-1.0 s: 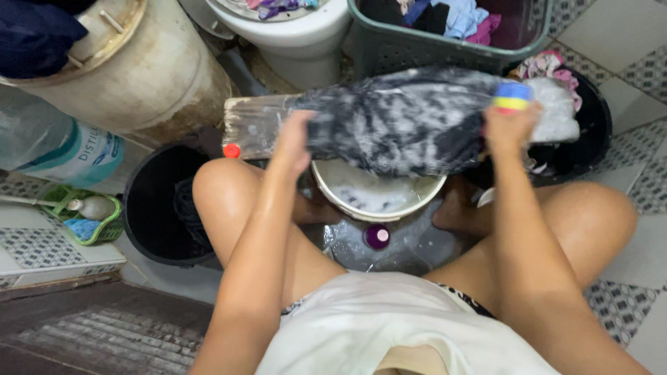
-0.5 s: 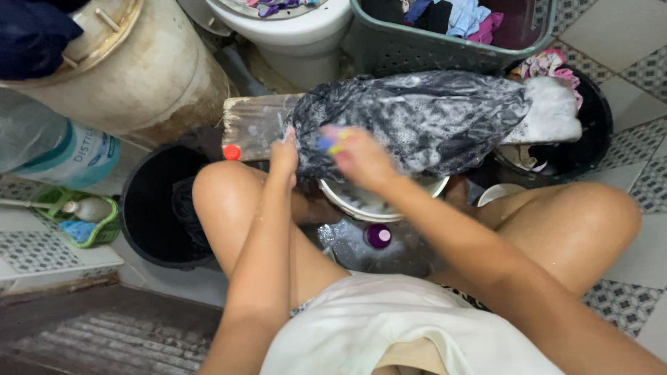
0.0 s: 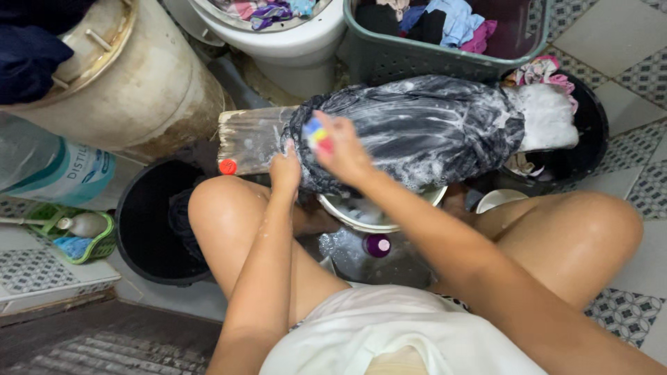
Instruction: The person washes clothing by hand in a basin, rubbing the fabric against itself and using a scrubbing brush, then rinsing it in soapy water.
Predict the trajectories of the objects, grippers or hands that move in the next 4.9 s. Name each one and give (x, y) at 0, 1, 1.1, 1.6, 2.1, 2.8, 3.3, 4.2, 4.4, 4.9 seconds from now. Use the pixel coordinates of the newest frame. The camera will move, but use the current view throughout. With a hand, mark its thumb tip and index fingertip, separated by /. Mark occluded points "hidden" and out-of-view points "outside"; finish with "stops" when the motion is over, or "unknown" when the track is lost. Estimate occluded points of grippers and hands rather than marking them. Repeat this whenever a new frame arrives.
dark soapy garment: (409, 132) (388, 105) (380, 111) (387, 136) (380, 135) (371, 98) (386, 139) (355, 153) (353, 137) (361, 183)
blue, yellow and pink scrubbing brush: (318, 136) (618, 28) (546, 28) (428, 108) (432, 140) (600, 59) (383, 134) (403, 141) (365, 183) (467, 108)
left hand: (289, 142)/(290, 158) (204, 97)/(221, 73) (257, 107)/(257, 99) (287, 125)/(286, 135) (285, 120)/(289, 127) (184, 90)/(217, 44) (298, 125)/(299, 131) (312, 131)/(292, 116) (348, 117)/(340, 98) (400, 210)/(397, 206)
right hand: (319, 152)/(321, 117) (595, 37)/(597, 50) (516, 51)/(521, 63) (405, 128)/(407, 107) (431, 146)/(441, 128) (567, 56)/(576, 61) (379, 147)/(372, 134) (401, 149)/(398, 143) (366, 189)/(356, 175) (443, 105)/(453, 98)

